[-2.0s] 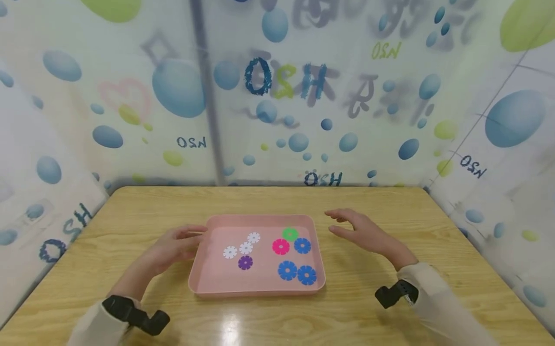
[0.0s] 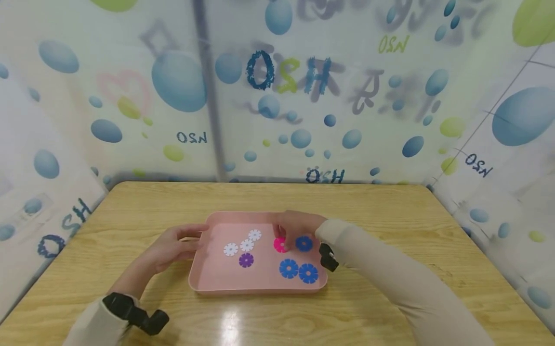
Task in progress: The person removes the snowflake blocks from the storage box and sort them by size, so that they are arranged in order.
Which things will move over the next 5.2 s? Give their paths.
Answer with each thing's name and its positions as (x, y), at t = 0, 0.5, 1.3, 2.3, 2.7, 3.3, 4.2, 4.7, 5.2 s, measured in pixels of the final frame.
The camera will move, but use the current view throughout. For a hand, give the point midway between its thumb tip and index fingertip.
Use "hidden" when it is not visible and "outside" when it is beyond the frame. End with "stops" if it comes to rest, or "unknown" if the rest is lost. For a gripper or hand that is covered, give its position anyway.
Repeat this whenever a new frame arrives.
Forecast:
pink snowflake block: (282, 245) (283, 244) (314, 232) (331, 245) stops
right hand: (274, 245) (273, 242) (311, 229) (328, 240) (328, 241) (317, 232) (280, 263) (280, 269) (280, 269)

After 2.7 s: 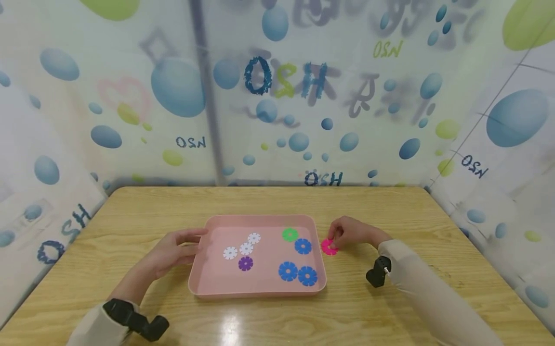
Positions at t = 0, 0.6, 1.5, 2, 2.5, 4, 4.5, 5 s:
blue snowflake block: (288, 271) (288, 271) (288, 271) (287, 270) (287, 270) (346, 244) stops
right hand: (327, 243) (316, 234) (279, 265) (279, 271) (279, 271) (341, 239) stops

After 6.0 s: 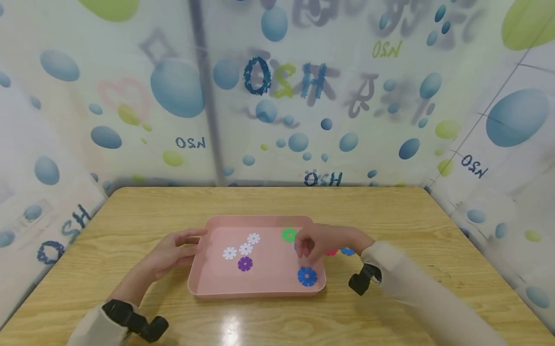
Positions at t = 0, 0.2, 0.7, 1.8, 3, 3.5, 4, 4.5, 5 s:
blue snowflake block: (307, 277) (307, 277) (307, 276) (308, 280) (360, 240) (369, 246) (367, 247) stops
right hand: (299, 261) (298, 271) (299, 274) (299, 278) (352, 237) (363, 241) (360, 244) (359, 243) (343, 237)

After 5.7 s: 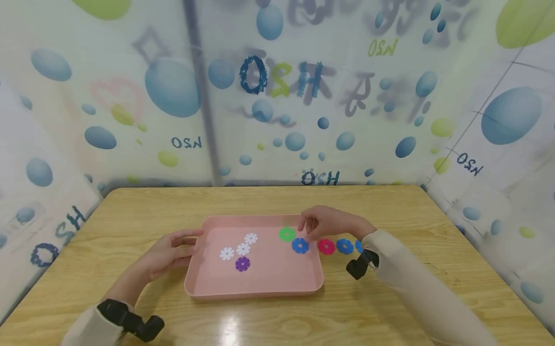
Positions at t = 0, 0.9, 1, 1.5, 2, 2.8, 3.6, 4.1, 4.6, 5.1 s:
blue snowflake block: (300, 245) (298, 246) (298, 246) (297, 246) (300, 246) (334, 230) (380, 244) stops
right hand: (298, 237) (292, 247) (292, 247) (291, 249) (290, 245) (326, 230) (373, 239) (374, 244) (368, 233) (324, 229)

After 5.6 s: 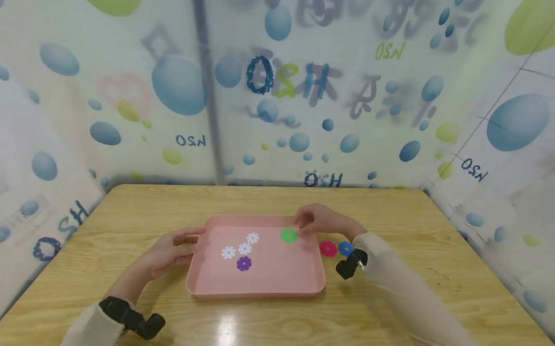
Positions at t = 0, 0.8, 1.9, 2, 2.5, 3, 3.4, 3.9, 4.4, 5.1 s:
green snowflake block: (289, 235) (288, 235) (288, 238) (288, 239) (284, 243) (286, 242) (298, 229) (361, 230) (398, 246) (401, 252)
right hand: (292, 229) (282, 233) (284, 240) (284, 240) (279, 244) (280, 240) (295, 228) (356, 227) (393, 243) (394, 246)

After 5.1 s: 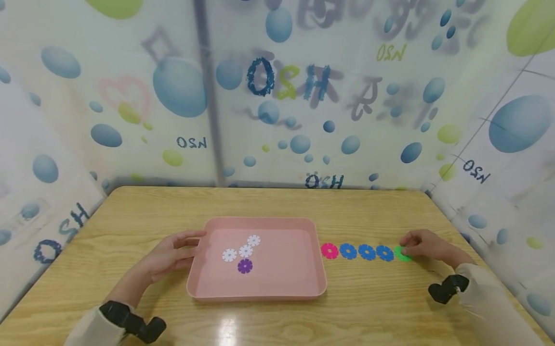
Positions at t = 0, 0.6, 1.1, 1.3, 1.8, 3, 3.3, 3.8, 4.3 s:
small white snowflake block: (253, 240) (253, 240) (253, 240) (253, 240) (253, 240) (252, 241) (254, 239) (255, 238) (270, 239)
right hand: (396, 249) (353, 232) (294, 226) (280, 228) (254, 236) (246, 243) (247, 242) (247, 243) (261, 237)

